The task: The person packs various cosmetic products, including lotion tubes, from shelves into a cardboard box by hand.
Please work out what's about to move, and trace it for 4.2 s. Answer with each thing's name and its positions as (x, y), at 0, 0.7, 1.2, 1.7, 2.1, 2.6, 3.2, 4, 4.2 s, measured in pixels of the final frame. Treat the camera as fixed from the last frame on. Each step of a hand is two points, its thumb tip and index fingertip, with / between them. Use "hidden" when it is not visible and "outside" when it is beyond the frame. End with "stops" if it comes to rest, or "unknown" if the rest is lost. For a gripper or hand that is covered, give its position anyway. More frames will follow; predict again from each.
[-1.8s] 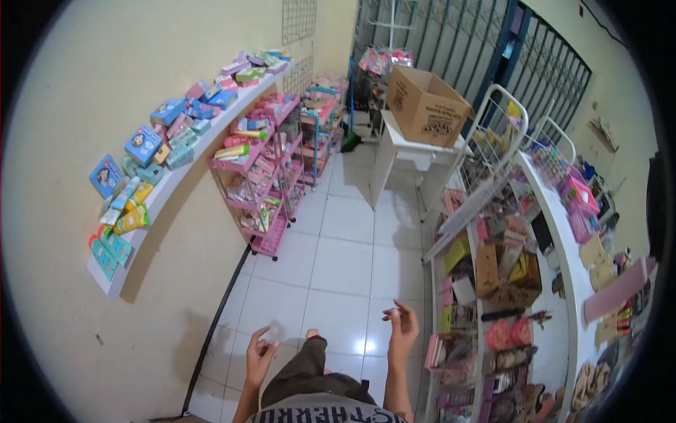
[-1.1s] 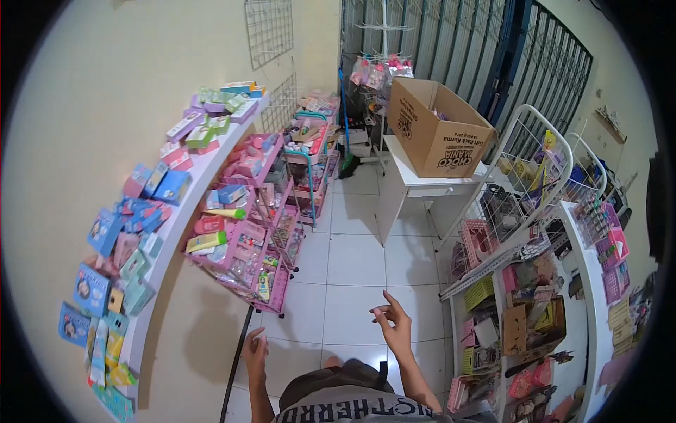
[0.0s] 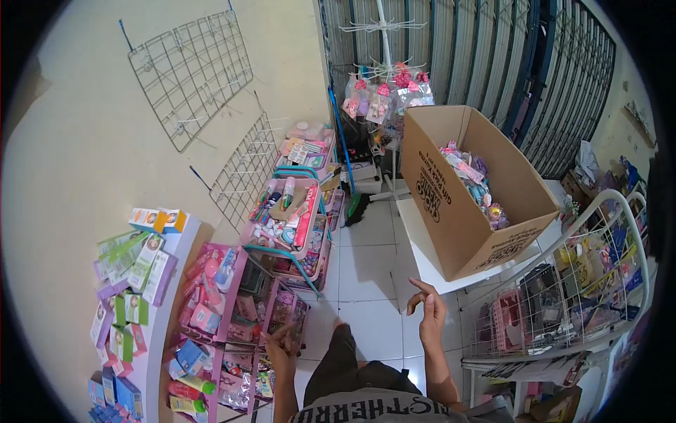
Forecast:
left hand: (262, 331)/(293, 324) (248, 218)/(265, 210) (247, 190)/(259, 189) (253, 180)/(266, 184) (257, 206)/(269, 209) (297, 256)/(301, 262) (301, 314)/(279, 325) (240, 259)/(232, 257) (249, 244)/(243, 241)
right hand: (430, 293)/(412, 280) (371, 162)/(362, 165) (335, 123)/(328, 127) (325, 100)/(325, 109) (292, 104)/(292, 115) (264, 133)/(264, 148) (256, 160)/(241, 172) (348, 140)/(337, 143) (366, 139)/(355, 143)

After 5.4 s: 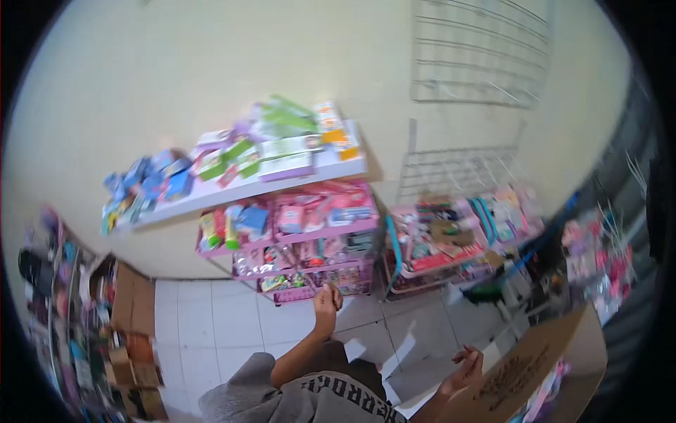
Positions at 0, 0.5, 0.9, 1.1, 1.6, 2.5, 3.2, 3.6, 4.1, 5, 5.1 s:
yellow lotion tube with green cap: (209, 229) (209, 229) (209, 229) (205, 225) (207, 226) (384, 343) outside hidden hidden hidden hidden
yellow lotion tube with green cap: (230, 228) (230, 228) (230, 228) (230, 230) (216, 224) (455, 415) outside hidden hidden hidden hidden
small pink and blue box: hidden (234, 212) (234, 212) (234, 212) (234, 212) hidden hidden hidden hidden (226, 227) (223, 226)
left hand: (324, 284)/(335, 300) (197, 288)/(212, 298) (209, 235)/(199, 231) (217, 235)/(205, 232) (211, 228)/(214, 232) (360, 350)/(373, 342) outside (437, 365)/(444, 358) (195, 272)/(194, 267) (228, 212)/(223, 207) (223, 214)/(219, 208)
right hand: (477, 352)/(465, 347) (308, 296)/(311, 296) (229, 247)/(240, 234) (227, 247)/(237, 232) (215, 237)/(225, 226) outside outside outside (309, 286)/(313, 278) (253, 236)/(255, 203) (249, 235)/(252, 202)

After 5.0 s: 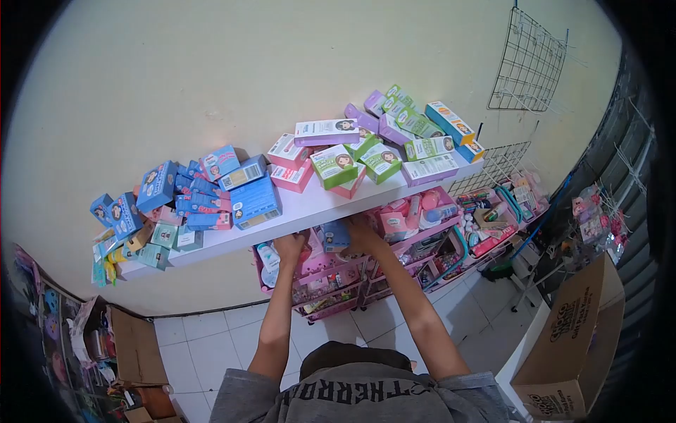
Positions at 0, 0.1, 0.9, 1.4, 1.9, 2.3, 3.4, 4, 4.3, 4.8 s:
blue cosmetic box: (334, 235) (336, 235) (596, 353) (572, 385) hidden hidden hidden hidden hidden hidden
small pink and blue box: (302, 250) (303, 250) (589, 317) (583, 357) hidden hidden hidden hidden hidden hidden
slim pink bottle with pale cap: hidden hidden hidden hidden hidden (340, 235) (358, 251) (603, 343) (571, 366) hidden
slim pink bottle with white label: hidden hidden hidden hidden hidden (356, 222) (401, 252) (605, 366) (576, 380) hidden
left hand: (302, 231)/(292, 225) (300, 234)/(290, 227) (573, 319)/(576, 301) (574, 358)/(583, 347) (558, 313)/(562, 306) (387, 260)/(380, 252) (348, 262)/(347, 265) (599, 348)/(598, 340) (576, 367)/(575, 359) (575, 332)/(575, 328)
right hand: (343, 254)/(340, 215) (346, 254)/(346, 213) (580, 364)/(607, 352) (570, 386)/(577, 387) (595, 366)/(600, 363) (494, 265)/(495, 256) (401, 261)/(397, 253) (596, 371)/(598, 373) (572, 384)/(575, 385) (584, 380)/(588, 378)

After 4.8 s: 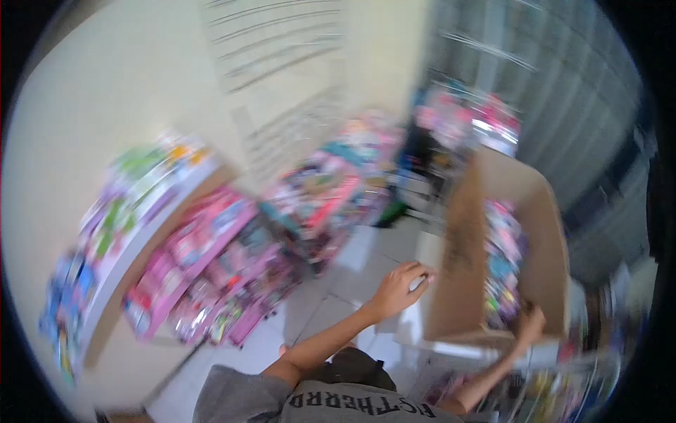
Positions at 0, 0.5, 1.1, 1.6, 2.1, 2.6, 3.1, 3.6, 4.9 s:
white tube with teal cap: (133, 313) (133, 313) (136, 314) (130, 319) (312, 257) (487, 292) hidden hidden hidden
coral pink bottle: (138, 298) (138, 298) (143, 302) (160, 299) (454, 280) (506, 311) (513, 302) hidden hidden
round white and blue jar: (142, 324) (142, 324) (142, 324) (142, 324) (142, 324) (142, 324) (142, 324) (142, 324) (299, 273)
clear bottle with blue cap: hidden (129, 306) (129, 306) (129, 306) (129, 306) (129, 306) (129, 306) (129, 306) (359, 261)
left hand: (430, 280)/(431, 274) (165, 339)/(164, 337) (138, 316)/(137, 321) (126, 316)/(124, 320) (293, 259)/(291, 248) (495, 283)/(494, 279) (418, 271)/(424, 259) (148, 325)/(139, 320) (298, 298)/(308, 252)
right hand: (523, 308)/(530, 301) (237, 244)/(236, 235) (142, 312)/(137, 288) (159, 307)/(157, 288) (448, 305)/(470, 257) (501, 323)/(507, 316) (530, 277)/(539, 264) (148, 301)/(143, 293) (356, 269)/(375, 237)

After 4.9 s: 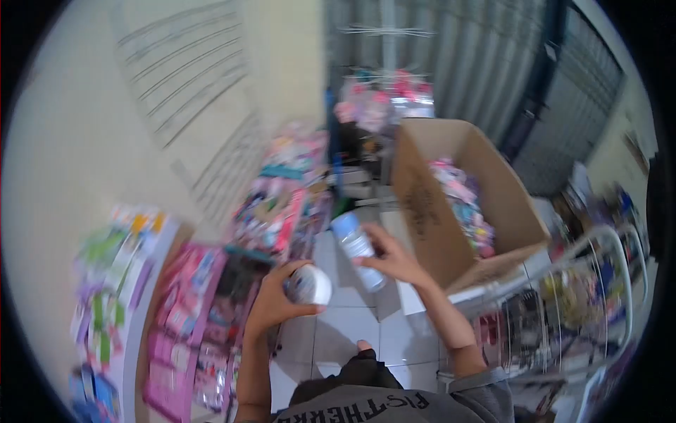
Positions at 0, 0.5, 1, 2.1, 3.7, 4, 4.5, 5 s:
round white and blue jar: (308, 288) (465, 236) hidden hidden hidden hidden hidden hidden
clear bottle with blue cap: (358, 252) (498, 239) hidden hidden hidden hidden hidden hidden
flat pale pink packet: hidden hidden hidden (162, 379) (468, 242) hidden hidden hidden
round cream-lidded jar: hidden hidden hidden (184, 355) (490, 242) hidden hidden hidden
large pink bottle: hidden hidden hidden hidden hidden hidden (177, 273) (184, 291)
left hand: (320, 309)/(307, 266) (471, 248)/(469, 230) (482, 220)/(484, 202) (170, 366)/(155, 374) (465, 254)/(463, 245) (484, 207)/(482, 203) (213, 309)/(201, 306) (189, 326)/(162, 314)
right hand: (355, 261)/(358, 228) (494, 242)/(490, 231) (495, 211)/(491, 197) (191, 368)/(176, 352) (482, 222)/(485, 210) (496, 222)/(491, 210) (295, 261)/(278, 241) (177, 301)/(165, 297)

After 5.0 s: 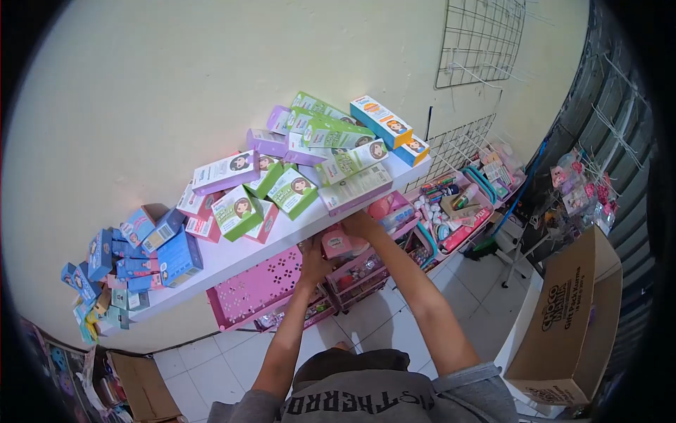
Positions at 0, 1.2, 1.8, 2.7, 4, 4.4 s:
pink cube box with blue side: (336, 243) (285, 295) (346, 287) (571, 362) hidden hidden
large pink bottle: (361, 224) (350, 219) (387, 228) (562, 383) hidden hidden
left hand: (342, 259)/(323, 228) (296, 309)/(267, 285) (355, 301)/(330, 280) (570, 360)/(579, 352) (365, 241)/(344, 232) (363, 235)/(346, 238)
right hand: (344, 226)/(333, 214) (327, 237)/(323, 212) (383, 252)/(389, 222) (564, 375)/(569, 366) (400, 228)/(400, 211) (395, 233)/(395, 210)

